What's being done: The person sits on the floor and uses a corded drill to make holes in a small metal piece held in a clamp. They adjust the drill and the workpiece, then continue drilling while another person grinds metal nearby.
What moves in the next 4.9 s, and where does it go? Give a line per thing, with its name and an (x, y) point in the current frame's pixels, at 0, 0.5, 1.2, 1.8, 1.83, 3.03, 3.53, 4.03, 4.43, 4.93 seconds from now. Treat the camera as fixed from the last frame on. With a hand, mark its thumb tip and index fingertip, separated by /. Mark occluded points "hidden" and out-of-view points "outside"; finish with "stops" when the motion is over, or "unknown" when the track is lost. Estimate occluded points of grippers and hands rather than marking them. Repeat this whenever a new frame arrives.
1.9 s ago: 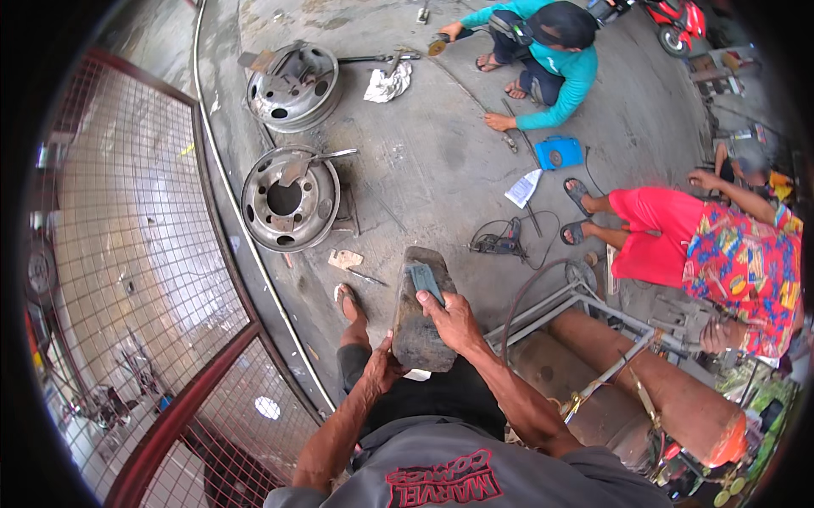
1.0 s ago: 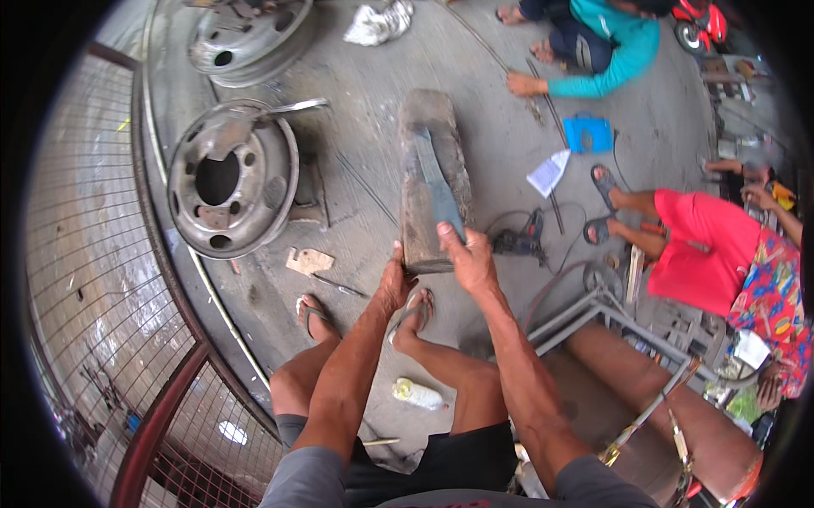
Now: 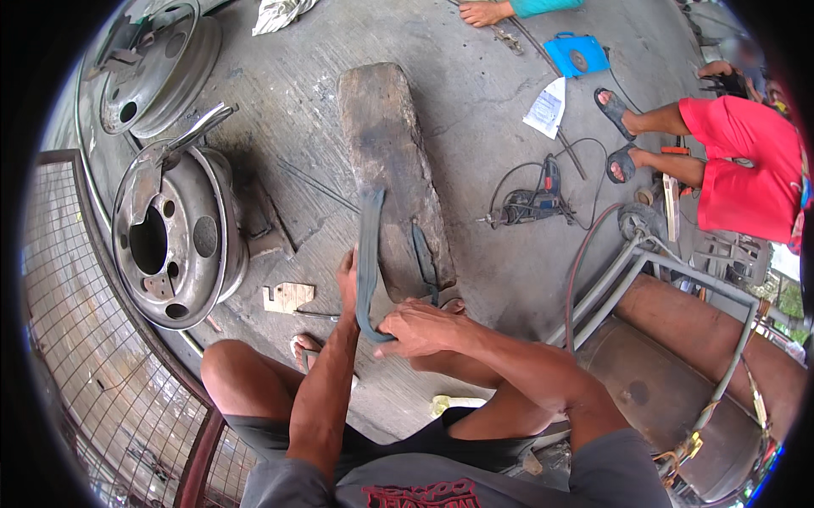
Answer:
wooden block with strap: (394, 182) (407, 175) (410, 170) (361, 179) (360, 183) (407, 170) (425, 160) (426, 161) (446, 170) (434, 167)
left hand: (360, 244)/(370, 249) (376, 228)/(382, 236) (392, 247)/(388, 235) (339, 252)/(367, 244) (335, 253)/(363, 246) (428, 280)/(395, 244) (438, 292)/(439, 249) (424, 289)/(440, 257) (423, 290)/(443, 264) (426, 290)/(429, 243)
right hand: (381, 354)/(399, 337) (491, 232)/(499, 225) (432, 244)/(455, 229) (374, 266)/(424, 244) (369, 271)/(419, 247) (463, 236)/(464, 233) (486, 223)/(477, 227) (460, 236)/(443, 233) (438, 252)/(426, 249) (459, 276)/(462, 278)

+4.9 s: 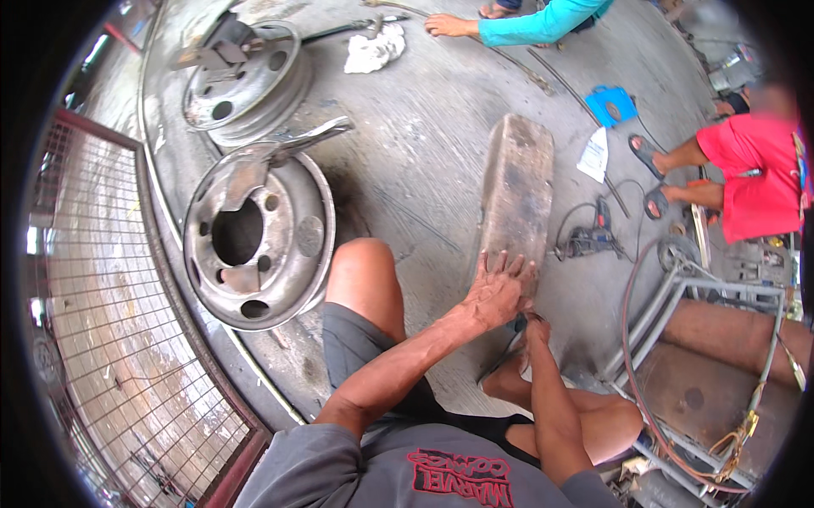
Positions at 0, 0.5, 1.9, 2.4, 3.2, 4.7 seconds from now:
locking pliers clamping a metal plate: (277, 154) (281, 155) (477, 239) (466, 248) (458, 233) (454, 231)
corded electric drill: (590, 239) (590, 239) (590, 239) (590, 239) (590, 239) (572, 264)
left hand: (526, 304)/(528, 262) (326, 124)/(337, 154) (422, 266)/(423, 249) (416, 261)/(409, 249) (417, 219)/(413, 204) (413, 212)/(410, 203)
right hand: (535, 308)/(536, 312) (598, 278)/(595, 273) (585, 310)/(577, 305) (551, 324)/(547, 319) (541, 323)/(538, 311) (568, 282)/(583, 251)

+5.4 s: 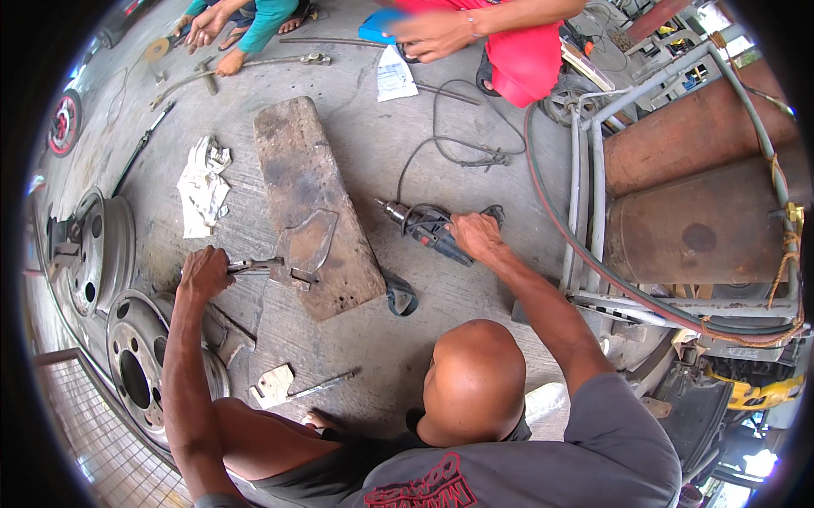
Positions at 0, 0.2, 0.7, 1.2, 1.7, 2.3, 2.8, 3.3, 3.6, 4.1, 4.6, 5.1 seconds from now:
locking pliers clamping a metal plate: (276, 267) (279, 266) (283, 266) (320, 225) (313, 229) (303, 240) stops
corded electric drill: (440, 231) (439, 231) (425, 226) (424, 225) (430, 230) (468, 221) (493, 242) (439, 284) (452, 291) (442, 307) (424, 288) (370, 295)
left hand: (228, 279)/(219, 272) (230, 280)/(222, 273) (238, 287)/(226, 273) (296, 275)/(288, 266) (297, 278)/(287, 250) (386, 279)/(358, 230) (495, 277)/(466, 234) (447, 290)/(441, 273) (459, 298)/(446, 283) (454, 311)/(430, 299) (428, 276)/(425, 266) (383, 270)/(381, 225)
right hand: (448, 228)/(456, 223) (446, 229)/(454, 216) (435, 258)/(446, 202) (433, 251)/(451, 202) (434, 252)/(453, 208) (451, 231)/(466, 212) (500, 222)/(457, 214) (499, 210)/(479, 206) (463, 239)/(472, 236) (449, 269)/(444, 276) (526, 233)/(522, 225) (508, 266)/(504, 262)

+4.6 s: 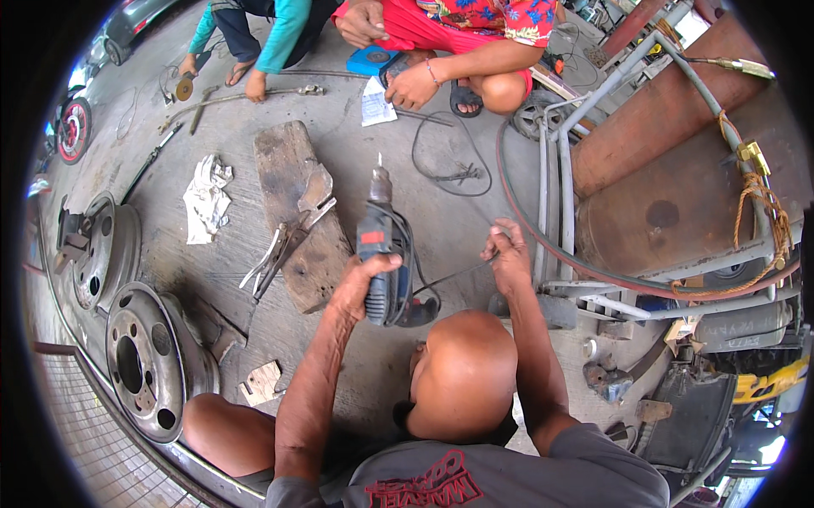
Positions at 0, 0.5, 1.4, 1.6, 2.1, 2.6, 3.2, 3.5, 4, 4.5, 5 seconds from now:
corded electric drill: (383, 254) (323, 218) (389, 236) (392, 241) (350, 228) (255, 218) (145, 260) (115, 302) (112, 322) (182, 324) (226, 310)
left hand: (397, 260)/(398, 258) (347, 233)/(351, 207) (406, 277)/(392, 240) (409, 284)/(396, 248) (369, 239)/(365, 230) (235, 216)/(273, 182) (104, 276)/(120, 227) (71, 322)/(82, 253) (65, 317)/(88, 280) (185, 341)/(193, 307) (234, 329)/(244, 293)
right hand: (492, 228)/(489, 222) (482, 265)/(479, 262) (455, 144)/(455, 149) (468, 93)/(468, 96) (516, 190)/(524, 203) (520, 200)/(532, 213) (512, 179)/(523, 190) (470, 220)/(478, 240) (417, 246)/(421, 238) (452, 197)/(445, 188) (455, 160)/(458, 158)

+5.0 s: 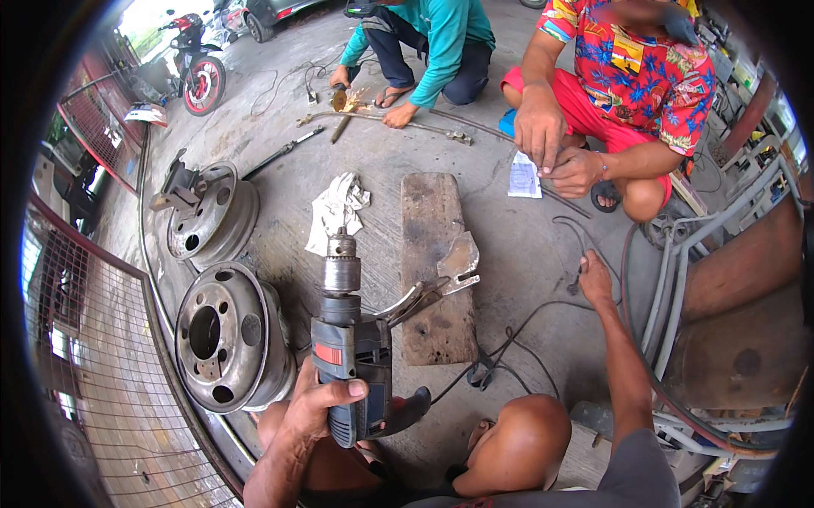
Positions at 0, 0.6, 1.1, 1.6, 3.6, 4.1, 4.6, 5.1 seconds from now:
corded electric drill: (351, 362) (365, 365) (384, 339) (373, 317) (349, 329) stops
left hand: (360, 388)/(370, 347) (374, 395)/(390, 360) (400, 356)/(418, 340) (396, 327)/(410, 310) unknown
right hand: (583, 258)/(585, 257) (543, 254)/(537, 259) (422, 373)/(434, 361) (368, 397)/(402, 297) (403, 397)/(407, 358) (405, 394)/(410, 353) stops

